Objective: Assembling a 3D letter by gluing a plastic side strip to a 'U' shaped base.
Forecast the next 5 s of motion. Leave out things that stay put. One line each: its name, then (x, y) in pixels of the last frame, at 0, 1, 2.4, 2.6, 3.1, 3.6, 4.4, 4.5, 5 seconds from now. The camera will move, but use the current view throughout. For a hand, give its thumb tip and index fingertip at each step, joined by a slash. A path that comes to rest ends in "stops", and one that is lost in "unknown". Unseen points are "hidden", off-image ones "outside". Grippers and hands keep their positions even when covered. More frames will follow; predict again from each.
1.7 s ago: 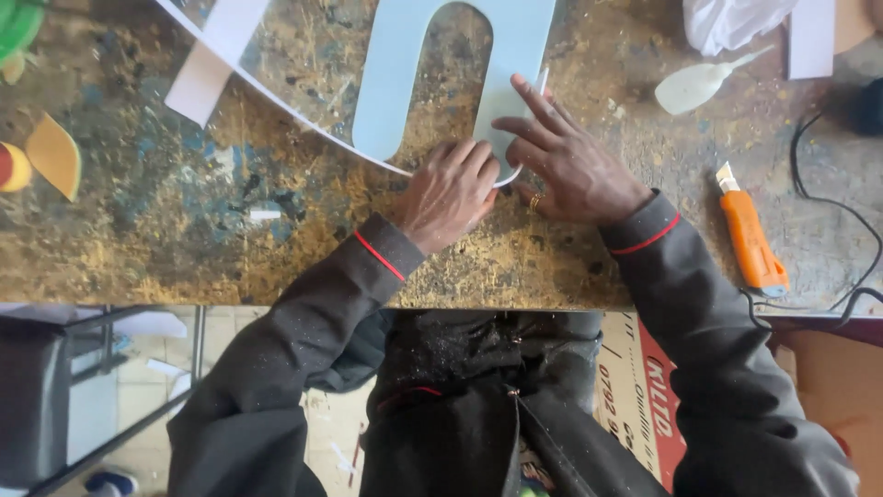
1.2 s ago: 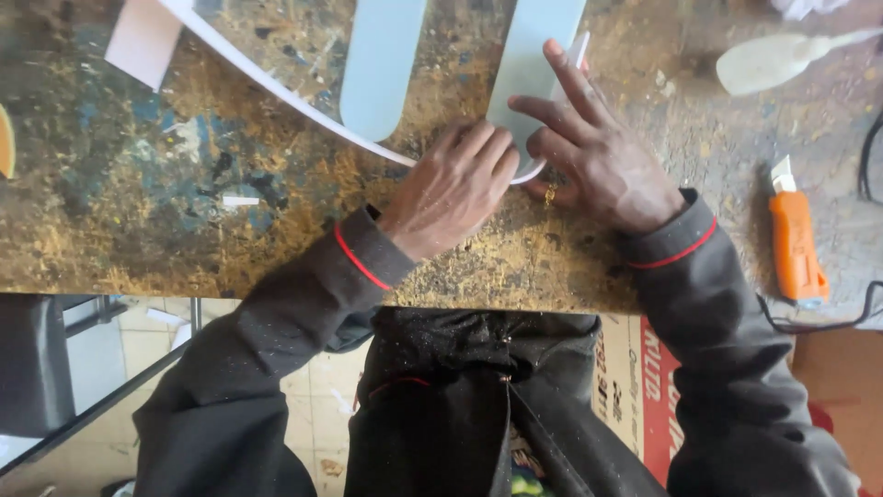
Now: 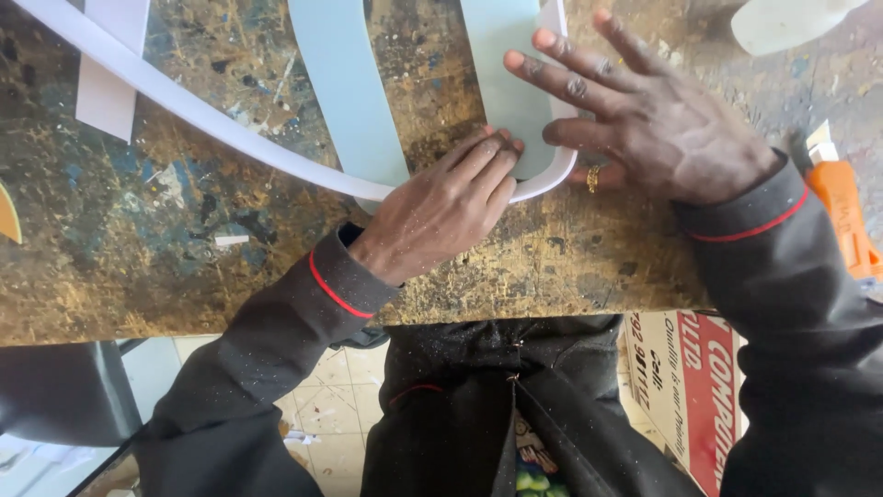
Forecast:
light blue U-shaped letter base: (499, 34) (510, 61) (511, 9) (515, 7) (505, 2) outside (475, 1) stops
long white flexible plastic strip: (283, 160) (311, 173) (408, 174) (414, 172) (419, 167) (397, 170) (331, 198) stops
white glue bottle with nozzle: (786, 19) hidden hidden hidden hidden (754, 40) (622, 55) (612, 56) (614, 62)
left hand: (503, 188)/(505, 169) (502, 186)/(526, 159) (566, 157)/(563, 139) (567, 154)/(558, 149) (549, 149)/(548, 154) (554, 157)/(543, 163) (557, 174)/(557, 132) stops
right hand: (606, 177)/(565, 138) (576, 132)/(573, 111) (595, 99)/(605, 100) (595, 98)/(606, 95) (731, 55)/(721, 70) (720, 49)/(789, 12) (576, 61)/(585, 48) (566, 62)/(578, 51) (573, 68)/(579, 51)

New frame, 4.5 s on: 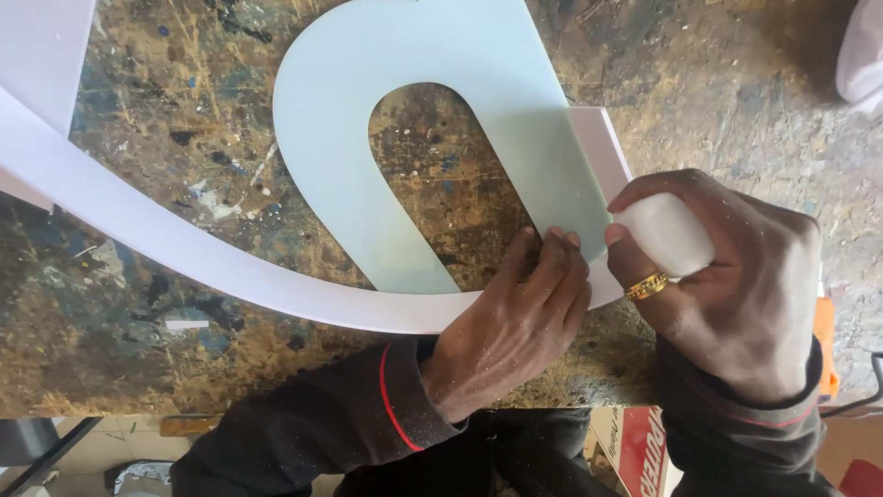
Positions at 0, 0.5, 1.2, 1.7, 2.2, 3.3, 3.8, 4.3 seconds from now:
light blue U-shaped letter base: (499, 97) (503, 97) (505, 100) (502, 102) (517, 113) (517, 118) (504, 122) (515, 123)
long white flexible plastic strip: (317, 300) (322, 301) (325, 303) (308, 302) (302, 304) (317, 308) (324, 322) (343, 325)
white glue bottle with nozzle: (665, 235) (663, 238) (659, 279) (802, 197) stops
left hand: (573, 298)/(579, 256) (572, 297)/(579, 255) (571, 297)/(581, 258) (577, 292)/(576, 262) (563, 284)/(573, 270) (572, 290)/(574, 274) (574, 295)/(576, 274) (575, 291)/(582, 274)
right hand: (613, 229)/(624, 209) (617, 229)/(625, 212) (630, 248)/(625, 230) (773, 211)/(872, 208) (648, 286)/(710, 260) (619, 276)/(664, 297) (630, 257)/(668, 324) (654, 310)/(647, 301)

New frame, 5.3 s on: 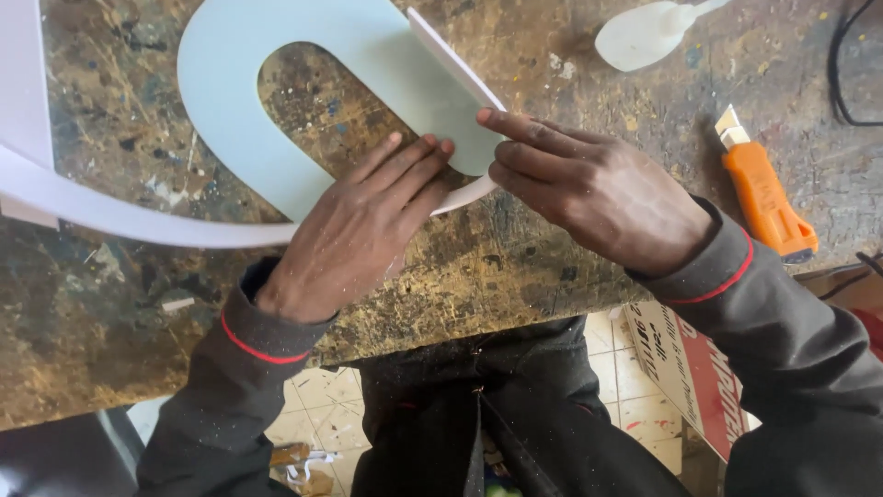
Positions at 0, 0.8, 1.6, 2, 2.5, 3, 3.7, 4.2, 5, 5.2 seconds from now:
long white flexible plastic strip: (248, 236) (268, 153) (269, 145) (273, 145) (270, 133) (267, 124) (279, 125) (285, 127) (283, 114) (286, 111)
left hand: (417, 211)/(454, 175) (438, 171)/(448, 164) (439, 165)/(445, 164) (447, 162)/(447, 157) (446, 154)/(441, 161) (447, 148)/(436, 160) (451, 145)/(441, 152) (453, 149)/(438, 156) (460, 152)/(443, 149) (455, 149)/(443, 148)

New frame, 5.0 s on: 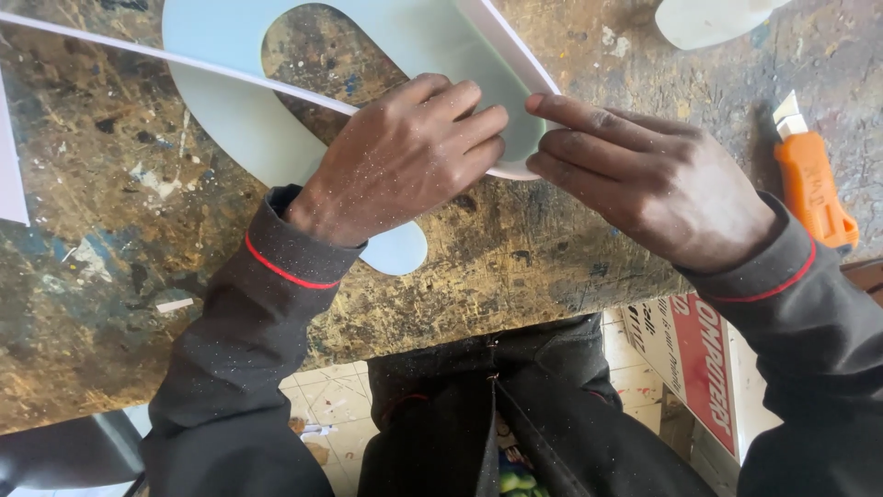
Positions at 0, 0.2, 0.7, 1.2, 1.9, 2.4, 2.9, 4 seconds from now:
light blue U-shaped letter base: (393, 22) (391, 22) (395, 25) (396, 28) (399, 30) (391, 19) (382, 11) (365, 16)
long white flexible plastic strip: (290, 90) (293, 85) (292, 80) (293, 77) (295, 79) (288, 71) (290, 76) (276, 92)
white glue bottle with nozzle: (711, 18) (711, 18) (711, 18) (711, 18) (711, 18) (711, 18) (711, 18) (543, 61)
left hand: (492, 136)/(473, 133) (486, 132)/(472, 131) (486, 127)/(465, 139) (485, 130)/(467, 138) (483, 123)/(462, 142) (488, 120)/(462, 140) (474, 121)/(468, 135) (487, 152)/(469, 149)
right hand: (564, 169)/(537, 154) (563, 164)/(537, 154) (561, 164)/(534, 153) (564, 170)/(532, 153) (564, 172)/(530, 155) (568, 160)/(528, 153) (722, 77)/(871, 19) (493, 71)/(507, 57)

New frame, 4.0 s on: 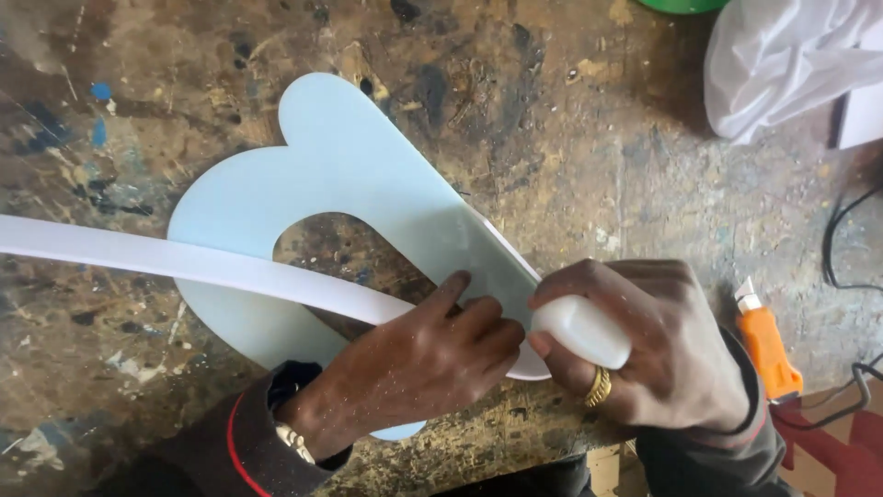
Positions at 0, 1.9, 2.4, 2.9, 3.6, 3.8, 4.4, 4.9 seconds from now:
light blue U-shaped letter base: (389, 210) (387, 214) (407, 229) (406, 234) (408, 242) (407, 240) (408, 244) (405, 234)
long white flexible plastic strip: (297, 284) (284, 284) (295, 298) (285, 319) (291, 325) (288, 321) (290, 320) (275, 286)
white glue bottle with nozzle: (582, 331) (818, 270) (667, 249) stops
left hand: (507, 350)/(487, 340) (491, 330)/(474, 342) (476, 318)/(485, 333) (489, 329)/(483, 332) (493, 329)/(483, 341) (491, 330)/(490, 335) (491, 338)/(490, 338) (481, 329)/(490, 332)
right hand: (540, 345)/(546, 317) (812, 298)/(801, 306) (664, 300)/(756, 290) (583, 370)/(572, 385) (568, 378)/(570, 394) (566, 376)/(564, 386) (571, 387)/(567, 388) (561, 319)/(546, 291)

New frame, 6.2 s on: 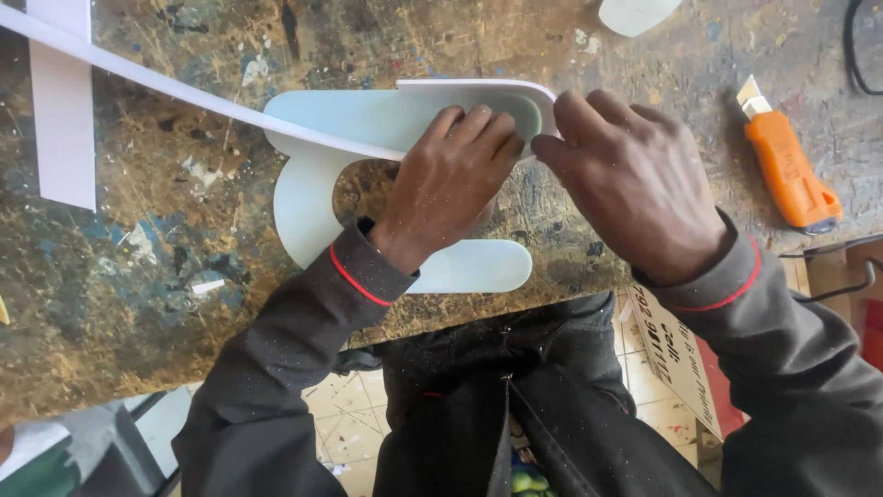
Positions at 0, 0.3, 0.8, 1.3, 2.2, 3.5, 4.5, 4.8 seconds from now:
light blue U-shaped letter base: (366, 117) (361, 116) (360, 107) (360, 99) (358, 94) (378, 134) (378, 124) (373, 120)
long white flexible plastic strip: (304, 133) (307, 134) (309, 152) (316, 131) (324, 116) (327, 150) (327, 145) (323, 140)
white glue bottle with nozzle: (637, 12) (637, 12) (637, 12) (637, 12) (637, 12) (637, 12) (637, 12) outside
left hand: (501, 146)/(504, 141) (509, 160)/(503, 139) (515, 130)/(485, 147) (512, 129)/(477, 152) (510, 128)/(486, 133) (517, 127)/(490, 138) (507, 137)/(495, 125) (509, 137)/(510, 106)
right hand: (555, 130)/(569, 154) (551, 147)/(564, 160) (547, 147)/(560, 163) (539, 153)/(554, 158) (541, 153)/(552, 157) (572, 161)/(551, 147) (659, 77)/(667, 75) (610, 21)/outside

